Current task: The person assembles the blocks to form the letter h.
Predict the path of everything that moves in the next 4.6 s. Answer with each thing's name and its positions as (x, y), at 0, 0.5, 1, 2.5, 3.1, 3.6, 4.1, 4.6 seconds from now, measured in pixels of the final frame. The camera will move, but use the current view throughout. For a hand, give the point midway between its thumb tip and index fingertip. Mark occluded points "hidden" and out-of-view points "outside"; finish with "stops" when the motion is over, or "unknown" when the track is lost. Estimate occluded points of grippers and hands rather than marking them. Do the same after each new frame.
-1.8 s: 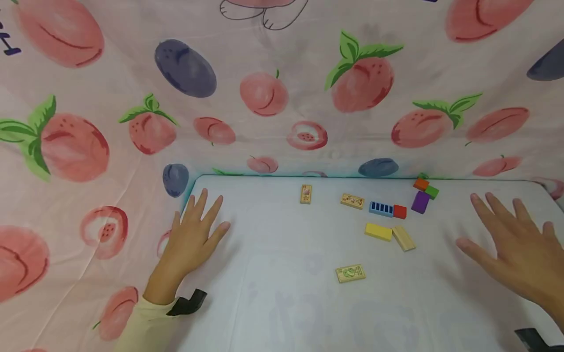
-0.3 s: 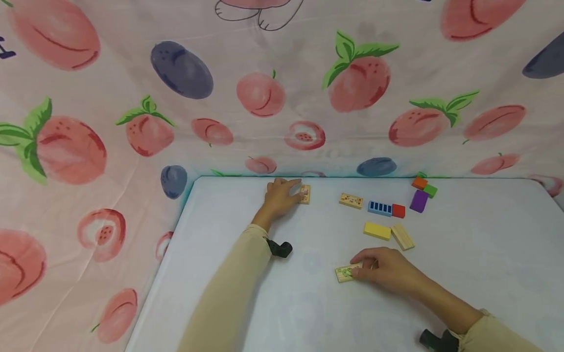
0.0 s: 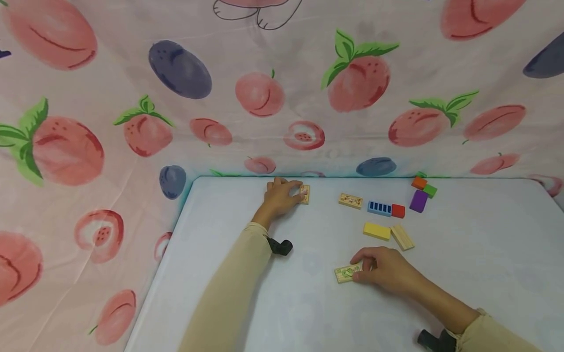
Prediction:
wooden tile with pink picture: (304, 195) (303, 195) (306, 209) (305, 239) stops
wooden tile with green picture: (349, 273) (350, 274) (347, 280) (305, 271) stops
left hand: (305, 189) (304, 192) (305, 205) (309, 232) (304, 234) (302, 236) stops
right hand: (351, 271) (353, 273) (347, 282) (308, 266) (310, 269) stops

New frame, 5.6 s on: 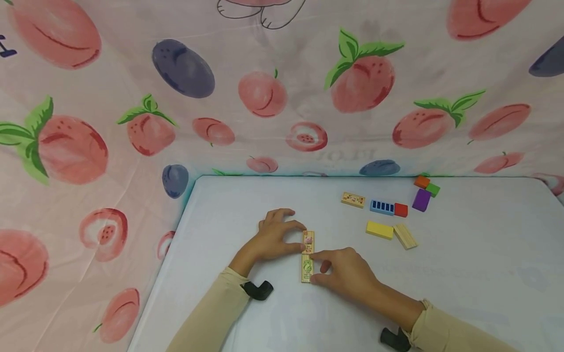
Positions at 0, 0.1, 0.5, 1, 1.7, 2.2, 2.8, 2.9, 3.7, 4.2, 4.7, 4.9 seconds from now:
right hand: (311, 268) (312, 269) (311, 269) (311, 269) (311, 269) (311, 270) (326, 253) (334, 246) (403, 223) (404, 224) (402, 226) (402, 229)

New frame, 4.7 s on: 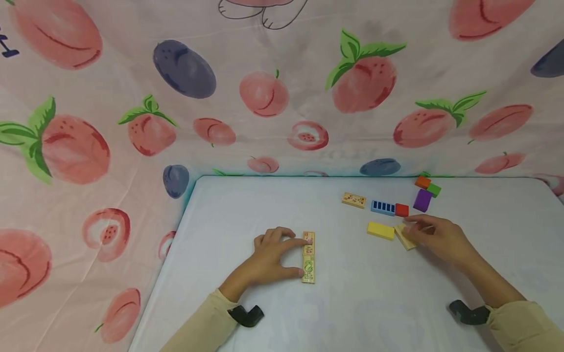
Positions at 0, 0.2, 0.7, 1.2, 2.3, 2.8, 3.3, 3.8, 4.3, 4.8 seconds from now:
plain wooden block: (405, 237) (406, 237) (405, 237) (405, 238) (358, 214) (328, 213) (312, 215) stops
right hand: (403, 226) (403, 229) (401, 232) (403, 232) (357, 206) (330, 207) (315, 209) (313, 211) stops

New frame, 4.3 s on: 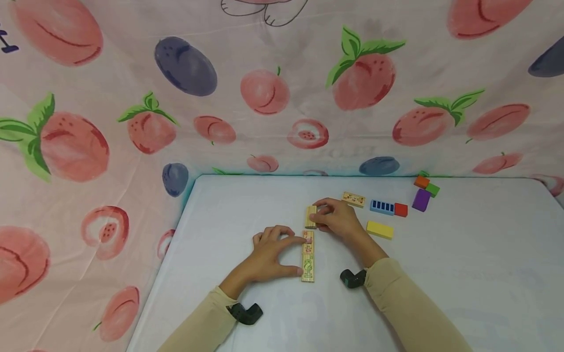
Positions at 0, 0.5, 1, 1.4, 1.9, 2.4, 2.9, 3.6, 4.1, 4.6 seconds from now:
right hand: (312, 211) (311, 212) (311, 216) (312, 217) (312, 216) (312, 216) (312, 215) (344, 190) (355, 193) (356, 197)

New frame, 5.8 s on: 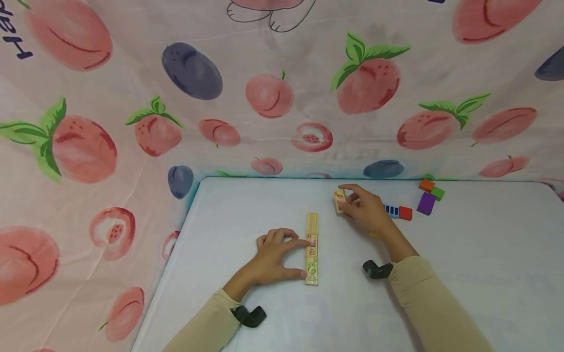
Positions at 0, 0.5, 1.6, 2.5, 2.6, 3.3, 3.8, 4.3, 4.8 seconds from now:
wooden tile with orange picture: (340, 200) (329, 198) (316, 199) stops
right hand: (340, 196) (330, 197) (317, 196) stops

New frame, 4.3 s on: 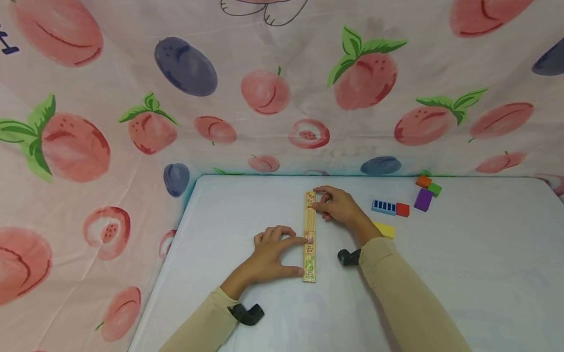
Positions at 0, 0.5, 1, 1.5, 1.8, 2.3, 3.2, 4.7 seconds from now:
right hand: (313, 198) (316, 195) (330, 193) (354, 209) (371, 222) (381, 227) (381, 229) (377, 235)

